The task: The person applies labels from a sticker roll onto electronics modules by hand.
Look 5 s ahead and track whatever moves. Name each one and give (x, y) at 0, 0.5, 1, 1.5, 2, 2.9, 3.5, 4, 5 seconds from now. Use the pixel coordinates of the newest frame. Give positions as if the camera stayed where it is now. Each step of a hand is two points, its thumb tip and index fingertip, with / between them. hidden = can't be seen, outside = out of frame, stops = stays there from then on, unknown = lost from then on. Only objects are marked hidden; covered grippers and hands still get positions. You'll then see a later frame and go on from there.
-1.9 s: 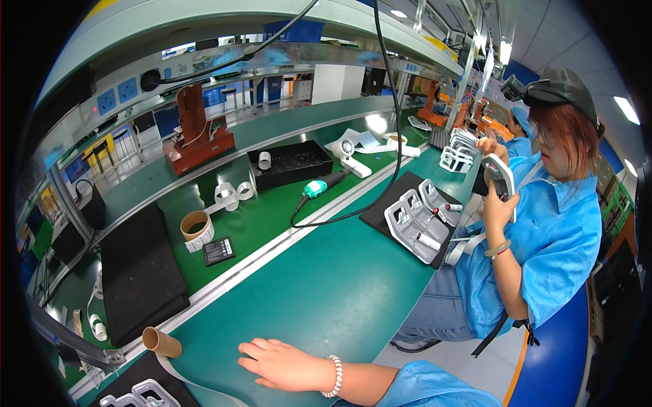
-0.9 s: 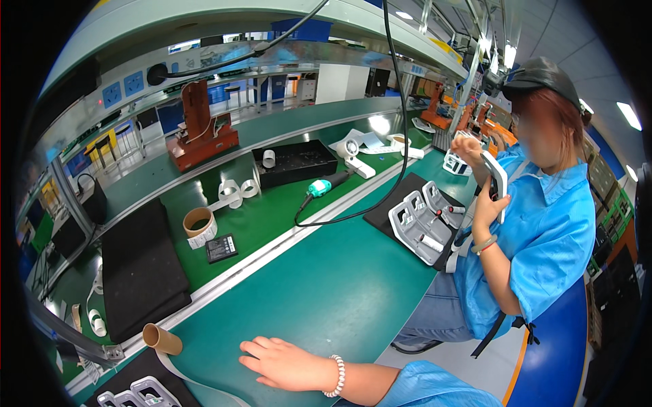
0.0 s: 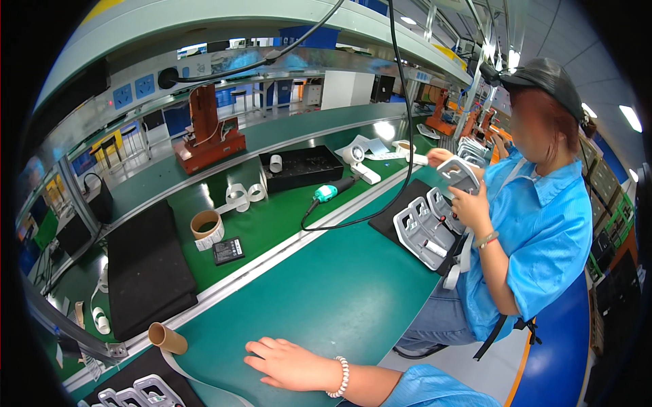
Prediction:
white label strip on cardboard core: (192, 380) (192, 379) (203, 381) (229, 396) (224, 403) outside outside (218, 394) (220, 400)
black foam mat: (397, 213) (397, 213) (397, 213) (339, 289) (320, 310) (285, 352) (279, 349) stops
gray electronics module with battery: (419, 240) (419, 240) (419, 240) (337, 326) (302, 347) (240, 390) stops
gray electronics module with battery: (432, 225) (432, 225) (432, 225) (366, 299) (337, 322) (275, 371) (274, 367) stops
gray electronics module with battery: (445, 212) (445, 212) (445, 212) (399, 271) (377, 298) (321, 345) (307, 343) stops
gray electronics module with battery: (461, 176) (461, 176) (461, 176) (402, 247) (386, 277) (332, 326) (313, 331) (318, 317) (342, 310)
right hand: (268, 379)/(253, 360) (268, 378)/(251, 358) (270, 386)/(255, 368) (411, 231)/(415, 228) (398, 266)/(394, 267) (365, 382)/(357, 329) (328, 396)/(306, 374) (325, 344)/(325, 310) (366, 317)/(368, 288)

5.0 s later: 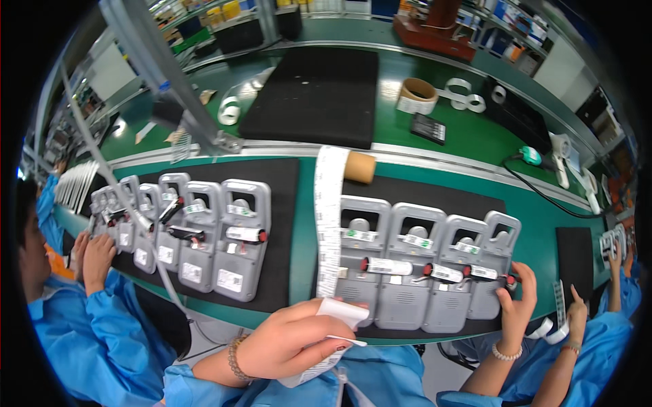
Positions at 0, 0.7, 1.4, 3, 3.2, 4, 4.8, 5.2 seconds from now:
white QR code label: hidden (313, 352) (343, 315) (350, 312) stops
white QR code label: hidden hidden hidden hidden hidden hidden (324, 350) (340, 353)
left hand: (342, 347)/(349, 342) (317, 363)/(321, 342) (302, 360)/(301, 345) (304, 369)/(305, 348) (304, 370)/(305, 348) (304, 370)/(304, 351) (316, 358)/(322, 343) (332, 367)/(330, 351)
right hand: (498, 287)/(517, 265) (326, 355)/(335, 342) (353, 333)/(366, 326) (366, 314)/(371, 315) (366, 315)/(371, 315) (362, 316)/(370, 315) (328, 363)/(337, 345) (348, 366)/(359, 351)

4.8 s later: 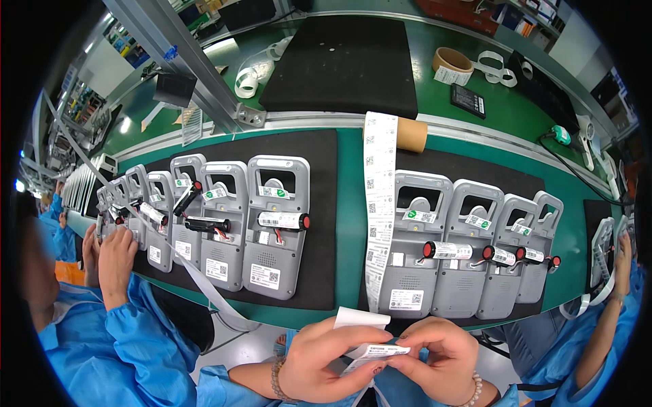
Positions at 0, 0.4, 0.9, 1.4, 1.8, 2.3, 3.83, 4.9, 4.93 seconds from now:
white label strip on cardboard core: (378, 249) (376, 250) (375, 243) (366, 242) (366, 242) (366, 241) (373, 241) stops
white QR code label: (385, 351) (403, 353) (470, 299) (460, 302) stops
left hand: (374, 360)/(381, 342) (390, 367)/(387, 350) (405, 381)/(394, 355) (400, 377)/(394, 350) (400, 377)/(393, 349) (400, 377)/(391, 348) (423, 378)/(395, 351) stops
right hand: (387, 364)/(398, 343) (408, 364)/(423, 349) (477, 299)/(483, 296) (468, 303)/(473, 303) (467, 303)/(473, 303) (466, 298)/(476, 301) (507, 307)/(509, 304) stops

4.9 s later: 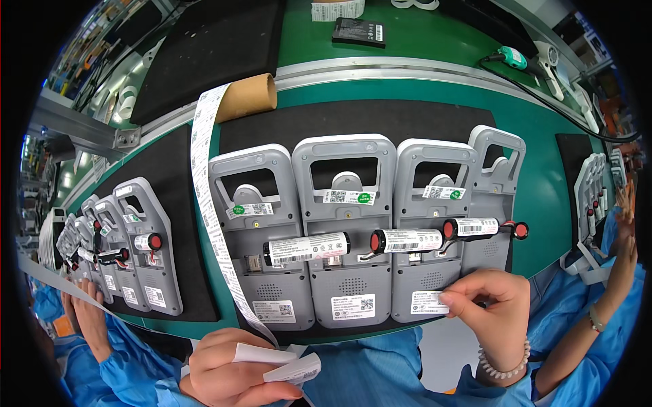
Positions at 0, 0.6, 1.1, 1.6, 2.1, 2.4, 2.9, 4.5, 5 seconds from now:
white label strip on cardboard core: (220, 249) (220, 250) (227, 239) (207, 196) (211, 198) (233, 234) stops
white QR code label: hidden hidden (270, 371) (369, 347) (456, 306) (494, 280) (483, 271) stops
left hand: (307, 399)/(275, 368) (310, 398)/(278, 367) (279, 399)/(262, 363) (263, 359)/(256, 334) (263, 363)/(261, 357) (277, 397)/(257, 361) (274, 360)/(257, 340) (262, 359)/(247, 327) (267, 362)/(251, 330)
right hand: (442, 299)/(449, 294) (433, 299)/(450, 297) (294, 383)/(291, 355) (273, 367)/(279, 353) (306, 382)/(315, 378) (502, 278)/(507, 273) (493, 265)/(496, 264) stops

